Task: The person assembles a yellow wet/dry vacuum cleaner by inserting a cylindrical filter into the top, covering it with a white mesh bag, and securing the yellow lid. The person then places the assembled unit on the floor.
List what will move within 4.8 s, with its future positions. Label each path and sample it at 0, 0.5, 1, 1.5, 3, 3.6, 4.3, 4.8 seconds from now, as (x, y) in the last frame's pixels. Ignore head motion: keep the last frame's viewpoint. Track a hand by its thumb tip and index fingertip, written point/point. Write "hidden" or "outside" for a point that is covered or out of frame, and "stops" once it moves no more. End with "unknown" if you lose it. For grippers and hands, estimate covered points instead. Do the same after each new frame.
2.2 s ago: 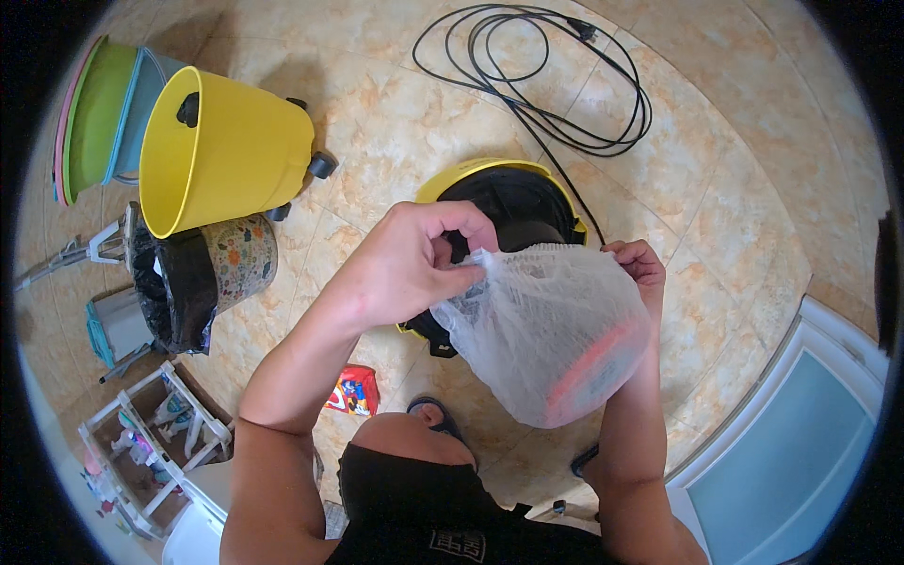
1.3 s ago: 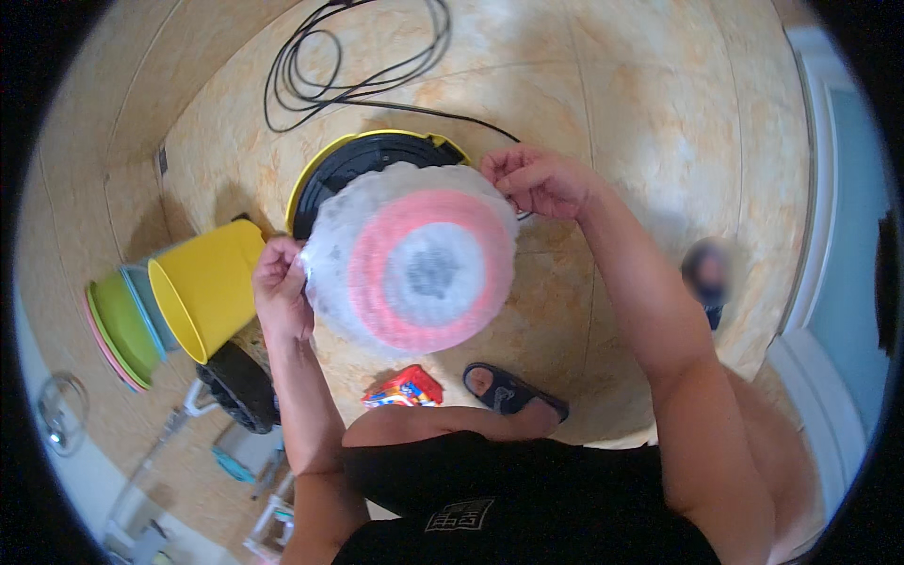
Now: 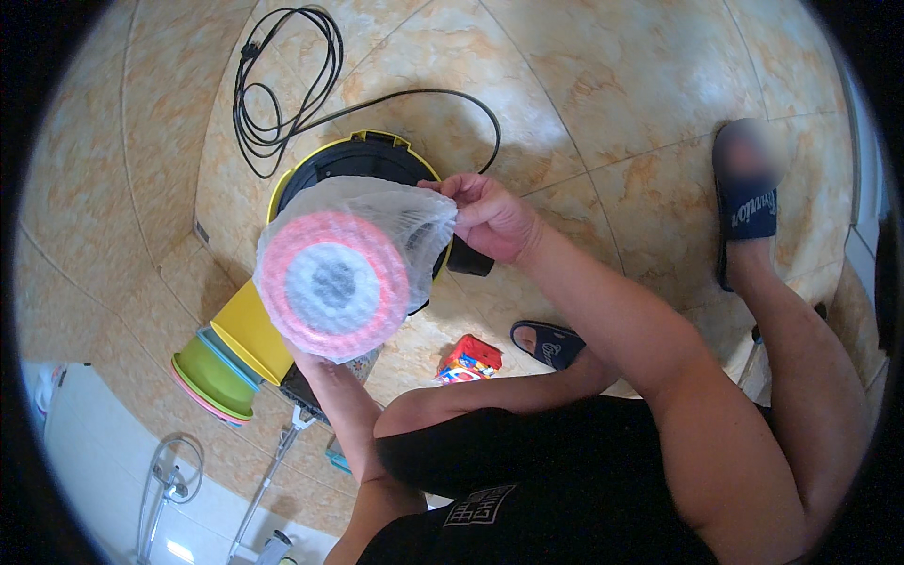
white mesh filter bag: (350, 263) (348, 261) (362, 247) (392, 216) (292, 235) (291, 245) (289, 255) (382, 258)
left hand: (283, 286)/(293, 259) (294, 299)/(293, 276) (318, 292)/(310, 283) (317, 274)/(309, 273) (352, 270)/(349, 267) (327, 266)/(324, 257) (306, 276)/(304, 265) (359, 294)/(335, 283)
right hand: (460, 219)/(451, 196) (438, 200)/(432, 189) (415, 170)/(415, 164) (428, 170)/(419, 160) (269, 179)/(273, 179) (282, 212)/(280, 205) (305, 213)/(295, 210) (377, 209)/(354, 188)

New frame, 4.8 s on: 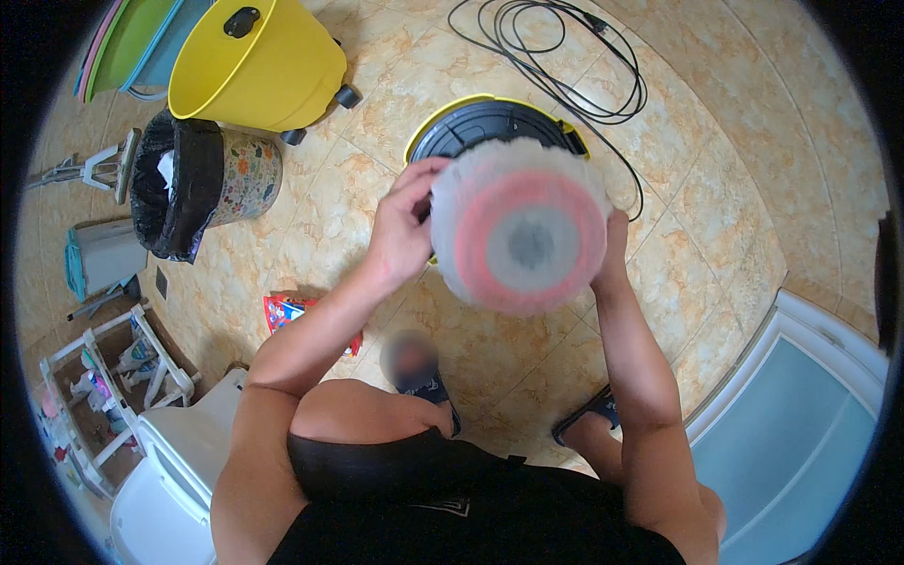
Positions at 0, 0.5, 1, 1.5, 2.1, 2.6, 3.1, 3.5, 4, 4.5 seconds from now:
white mesh filter bag: (518, 226) (457, 314) (455, 309) (453, 303) (447, 290) (450, 290) (457, 309) (461, 296) (458, 307) (462, 314)
left hand: (457, 207)/(462, 177) (402, 265)/(412, 257) (419, 267)/(421, 260) (442, 264)/(444, 254) (430, 239)/(428, 250) (428, 237)/(421, 247) (430, 249)/(426, 249) (433, 240)/(425, 230) (415, 252)/(415, 240) (390, 284)/(406, 267)
right hand: (556, 210)/(562, 183) (538, 282)/(526, 272) (492, 258)/(494, 243) (498, 267)/(502, 251) (488, 254)/(466, 234) (503, 277)/(499, 263) (513, 262)/(523, 261) (509, 247)/(519, 247) (515, 257)/(510, 245) (542, 282)/(531, 270)

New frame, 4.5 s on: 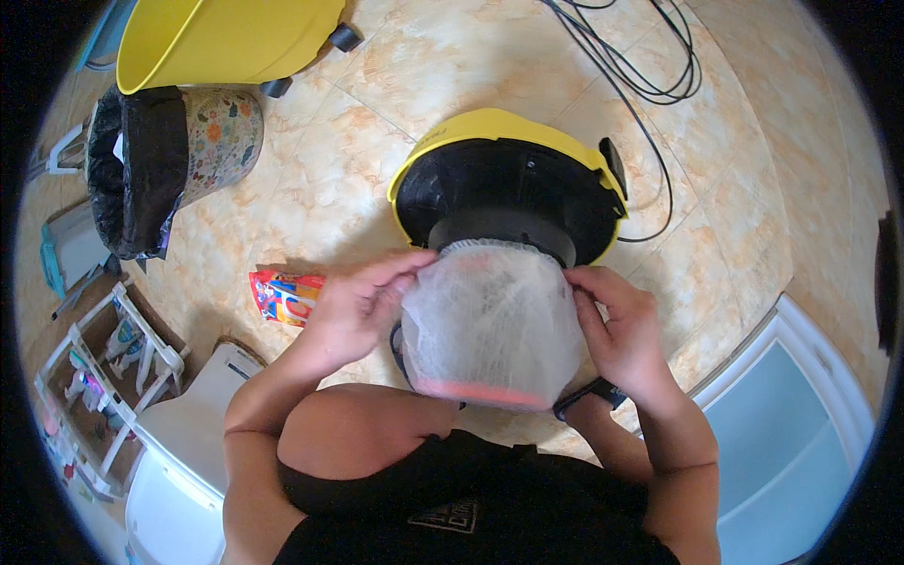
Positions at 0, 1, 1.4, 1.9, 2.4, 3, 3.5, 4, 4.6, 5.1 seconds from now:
white mesh filter bag: (490, 323) (478, 310) (485, 317) (491, 257) (494, 281) (451, 239) (342, 92) outside hidden hidden
yellow and black vacuum lid: (506, 191) (506, 191) (506, 191) (506, 164) (507, 177) (528, 135) (642, 157) (699, 235) hidden hidden
left hand: (403, 281)/(423, 261) (435, 385)/(408, 256) (390, 363)/(360, 233) (404, 199)/(425, 186) (402, 210)/(437, 209) (380, 150)/(419, 142) (367, 111)/(423, 98) (502, 260)/(556, 157) outside/(713, 48) unknown
right hand: (585, 296)/(576, 281) (520, 347)/(549, 305) (605, 288)/(632, 236) (621, 156)/(578, 157) (624, 159)/(579, 161) (672, 127)/(606, 126) unknown

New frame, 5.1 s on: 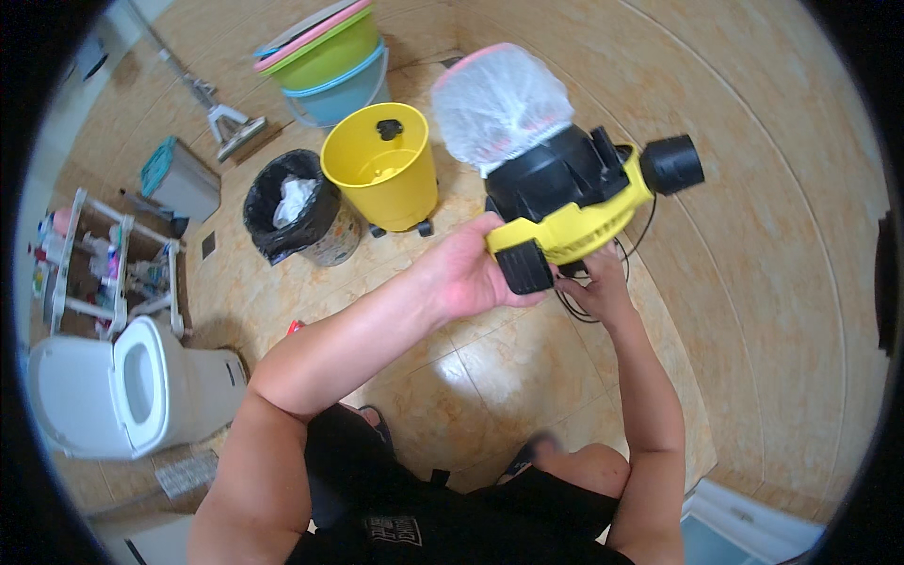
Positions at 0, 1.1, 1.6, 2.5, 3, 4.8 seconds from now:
white mesh filter bag: (501, 106) (521, 210) (470, 225) hidden hidden hidden
yellow and black vacuum lid: (568, 205) (626, 254) (603, 220) (504, 285) (498, 291) (469, 251)
yellow wheeled vacuum tank: (383, 165) (421, 194) (466, 291) (446, 315) (447, 318) (522, 320)
left hand: (504, 219)/(544, 231) (410, 207)/(412, 213) (434, 287)/(427, 320) (458, 300)/(461, 313) (445, 298)/(448, 295) (381, 220)/(397, 236)
right hand: (554, 285)/(562, 253) (703, 243)/(702, 264) (671, 157)/(691, 189) (502, 249)/(520, 240) (488, 258)/(511, 248) (578, 253)/(576, 235)

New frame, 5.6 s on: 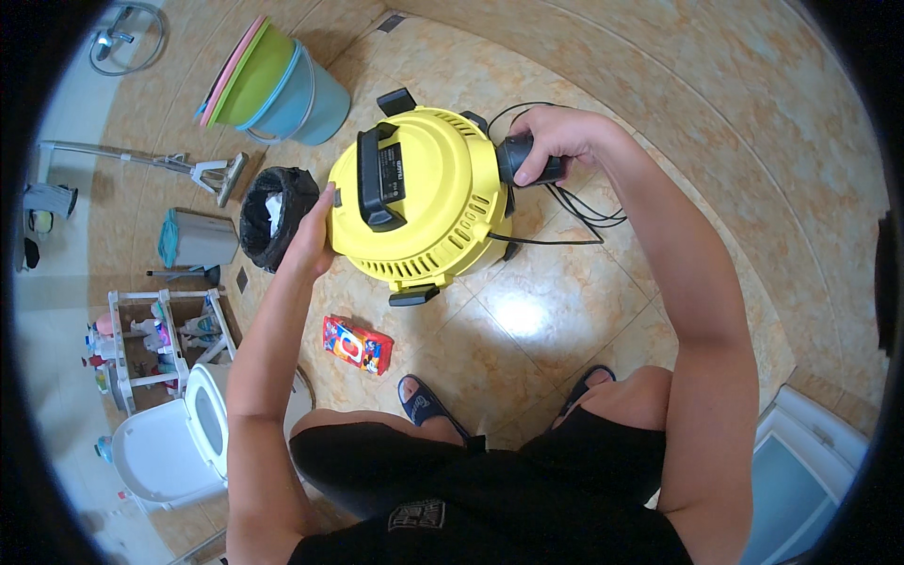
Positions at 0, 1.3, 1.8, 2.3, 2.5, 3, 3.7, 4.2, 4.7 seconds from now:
yellow and black vacuum lid: (415, 194) (427, 192) (422, 192) (413, 193) (416, 201) (386, 180) (381, 196) (408, 203) (469, 186)
yellow wheeled vacuum tank: (487, 243) hidden hidden hidden hidden hidden hidden hidden (446, 245)
left hand: (330, 187)/(359, 190) (374, 272)/(393, 254) (372, 267)/(379, 253) (331, 197)/(345, 199) (338, 214)/(356, 213) (301, 206)/(320, 207) (309, 208)/(330, 215) (348, 241)/(379, 246) (456, 319)/(464, 268)
right hand: (521, 185)/(510, 161) (434, 101)/(447, 116) (428, 101)/(445, 110) (502, 141)/(507, 157) (492, 133)/(493, 147) (457, 100)/(467, 119) (443, 127)/(452, 140) (446, 117)/(452, 127) (457, 97)/(466, 98)

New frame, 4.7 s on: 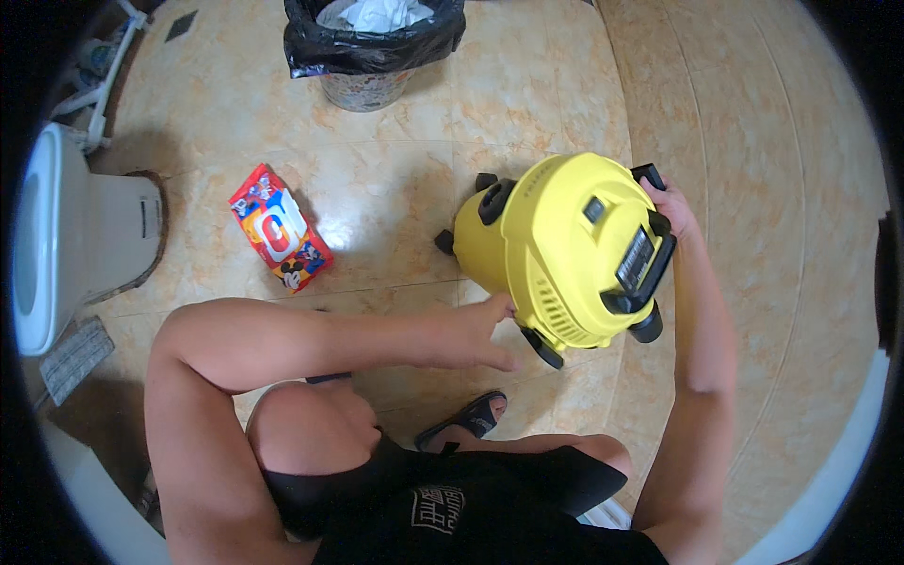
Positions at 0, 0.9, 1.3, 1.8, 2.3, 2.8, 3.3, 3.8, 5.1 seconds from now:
yellow and black vacuum lid: (586, 250) (596, 253) (603, 251) (588, 213) (572, 191) (571, 201) (570, 202) (577, 203) (569, 206)
yellow wheeled vacuum tank: (484, 240) (506, 240) (496, 246) stops
left hand: (513, 367)/(518, 303) (497, 264)/(511, 200) (567, 169)/(560, 154) (559, 126)/(551, 138) (512, 109)/(496, 125) (517, 120)/(490, 130) (512, 134)/(505, 148) (522, 117)/(514, 129) (527, 97)/(515, 116)
right hand: (638, 176)/(631, 175) (624, 165)/(607, 163) (711, 276)/(709, 274) (641, 248)/(626, 247) (629, 217)/(621, 217) (629, 225)/(626, 224) (625, 217)/(615, 217) (632, 233)/(622, 230) (635, 225)/(621, 227)

